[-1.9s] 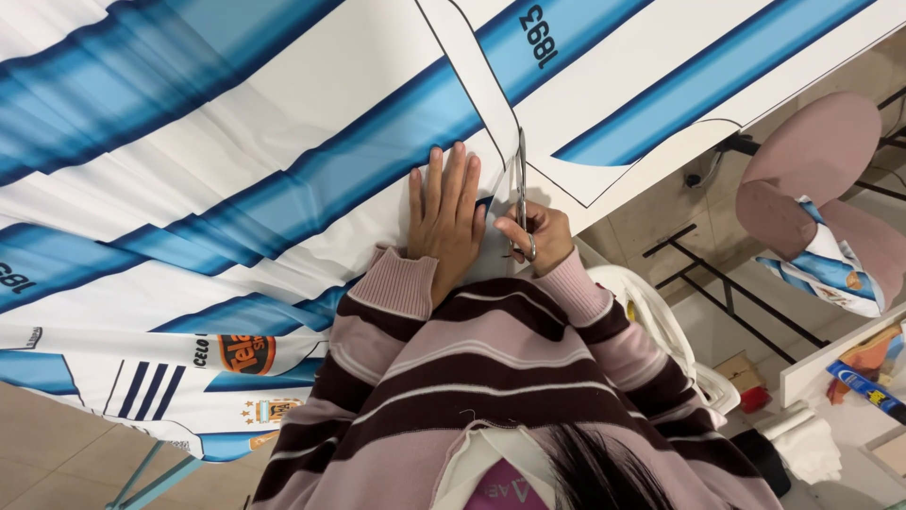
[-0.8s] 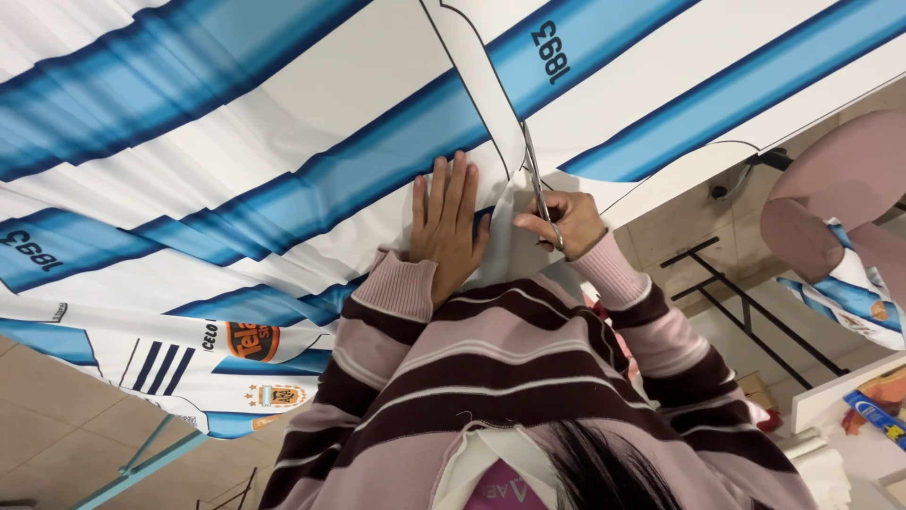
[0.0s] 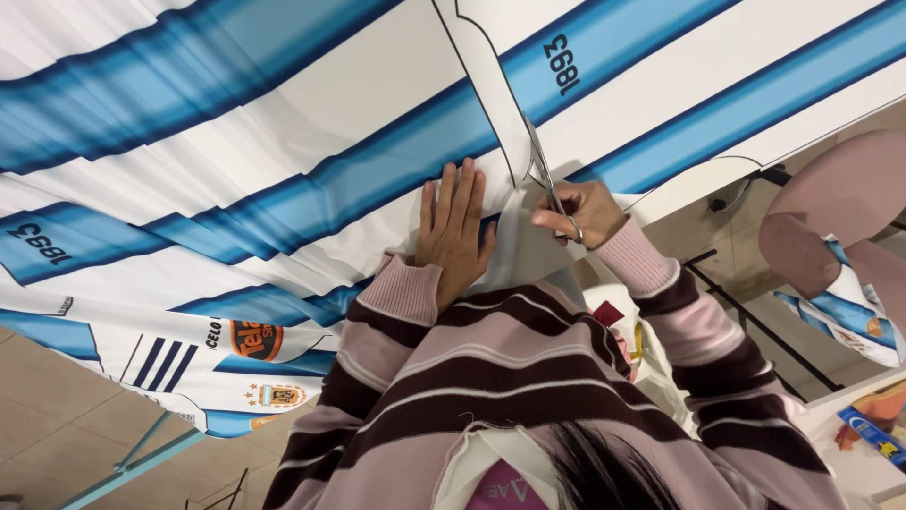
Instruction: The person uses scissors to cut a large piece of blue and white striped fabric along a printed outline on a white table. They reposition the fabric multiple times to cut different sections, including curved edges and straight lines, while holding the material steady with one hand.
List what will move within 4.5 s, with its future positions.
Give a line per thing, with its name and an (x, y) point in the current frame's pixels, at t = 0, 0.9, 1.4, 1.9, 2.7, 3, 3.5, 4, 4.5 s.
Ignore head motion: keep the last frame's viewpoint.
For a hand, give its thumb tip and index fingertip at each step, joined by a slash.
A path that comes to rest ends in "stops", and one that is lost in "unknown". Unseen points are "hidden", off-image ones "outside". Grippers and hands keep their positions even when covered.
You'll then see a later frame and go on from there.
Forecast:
metal scissors: (549, 184) (555, 177) (551, 158) (548, 153) (544, 135) (543, 133) (541, 112) (547, 107) (554, 94)
right hand: (534, 219)/(543, 222) (540, 215)/(550, 212) (530, 191)/(538, 190) (533, 192)/(543, 195) (524, 170)/(534, 179) (527, 172)/(535, 176) (521, 148)/(529, 159) (529, 149)/(541, 156) (540, 140)/(546, 146)

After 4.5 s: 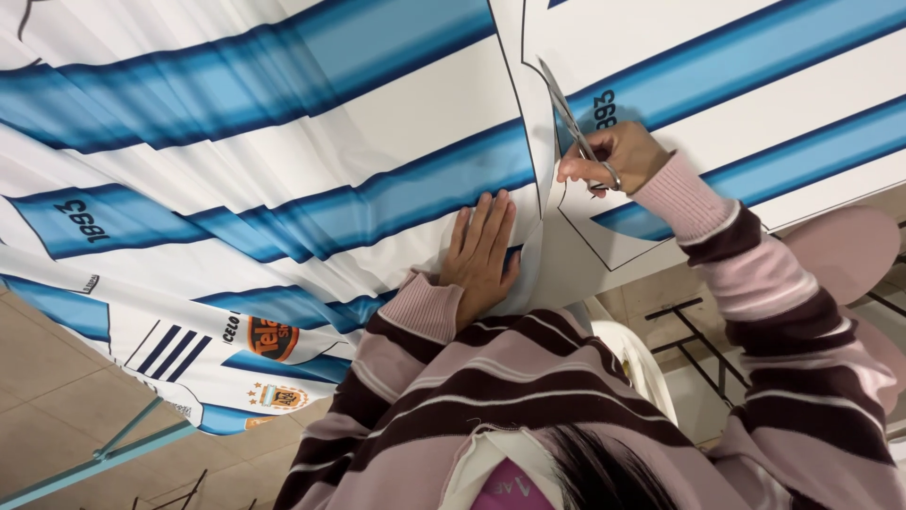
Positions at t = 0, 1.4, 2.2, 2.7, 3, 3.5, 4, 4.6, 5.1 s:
metal scissors: (576, 130) (623, 128) (612, 122) (660, 148) (830, 147) (831, 162) (671, 193) (591, 246) (583, 206)
large blue and white striped fabric: (435, 177) (453, 197) (452, 196) (434, 191) (459, 172) (471, 197) (482, 223) stops
left hand: (512, 255)/(509, 205) (520, 269)/(524, 225) (521, 269)/(524, 224) (520, 237)/(530, 205) (456, 181)/(444, 140) (439, 235)/(416, 188) (575, 218)/(570, 186) (522, 216)/(542, 197) (525, 229)/(539, 224)
right hand: (563, 170)/(567, 177) (625, 183)/(647, 169) (611, 176)/(631, 157) (641, 186)/(653, 158) (771, 147)/(855, 122) (798, 161)/(869, 147) (675, 197)/(701, 177) (582, 268)/(580, 266) (566, 230)/(569, 238)

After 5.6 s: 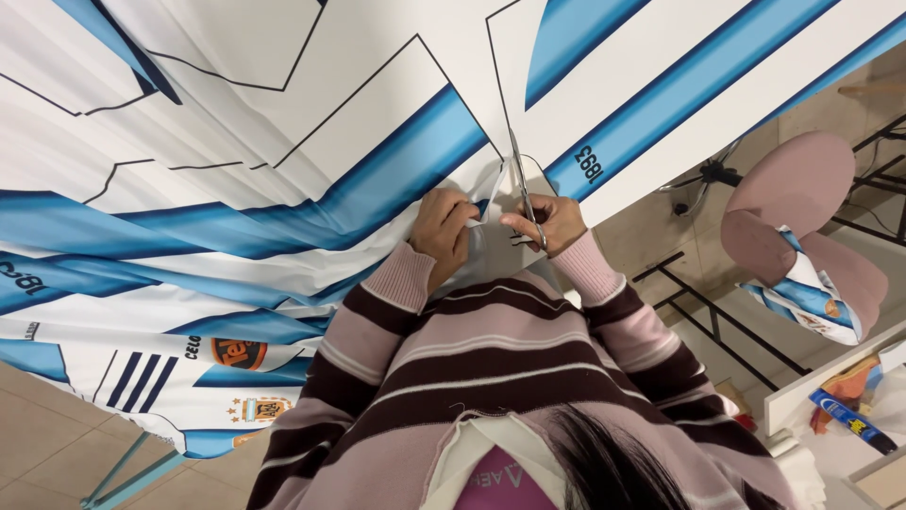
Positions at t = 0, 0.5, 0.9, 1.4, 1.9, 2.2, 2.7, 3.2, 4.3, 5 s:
metal scissors: (522, 188) (523, 189) (521, 171) (522, 165) (522, 167) (518, 145) (521, 147) (521, 130) (519, 114) (520, 101)
right hand: (503, 220)/(519, 229) (503, 222)/(521, 231) (500, 201)/(507, 213) (499, 198)/(511, 210) (504, 200)/(521, 213) (497, 174)/(510, 193) (500, 177)/(513, 191) (499, 160)/(510, 178) (498, 145)/(511, 163) (495, 127)/(516, 149)

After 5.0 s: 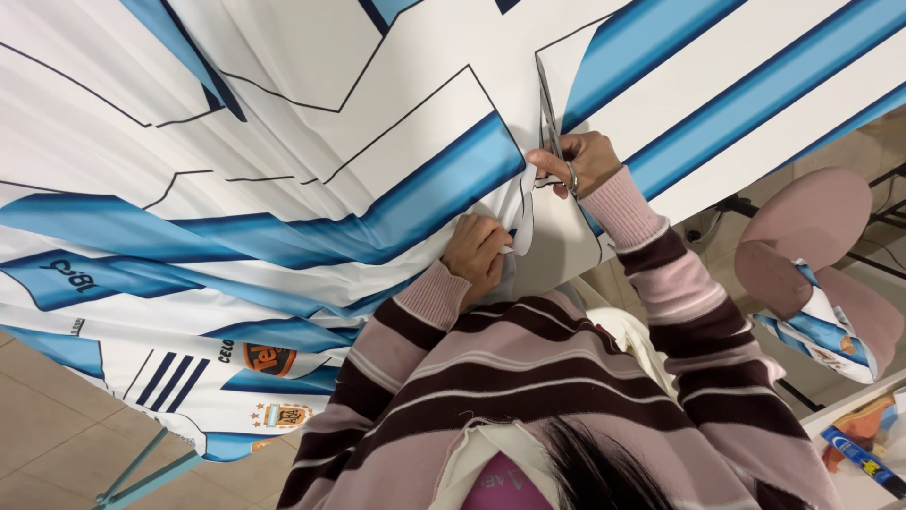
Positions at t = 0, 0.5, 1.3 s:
metal scissors: (552, 130) (549, 114) (577, 115)
large blue and white striped fabric: (432, 237) (432, 236) (405, 188)
left hand: (494, 247)/(505, 245) (495, 245)/(507, 244) (409, 200)/(405, 181)
right hand: (527, 154)/(545, 175) (525, 141)/(543, 164) (562, 148)/(562, 153)

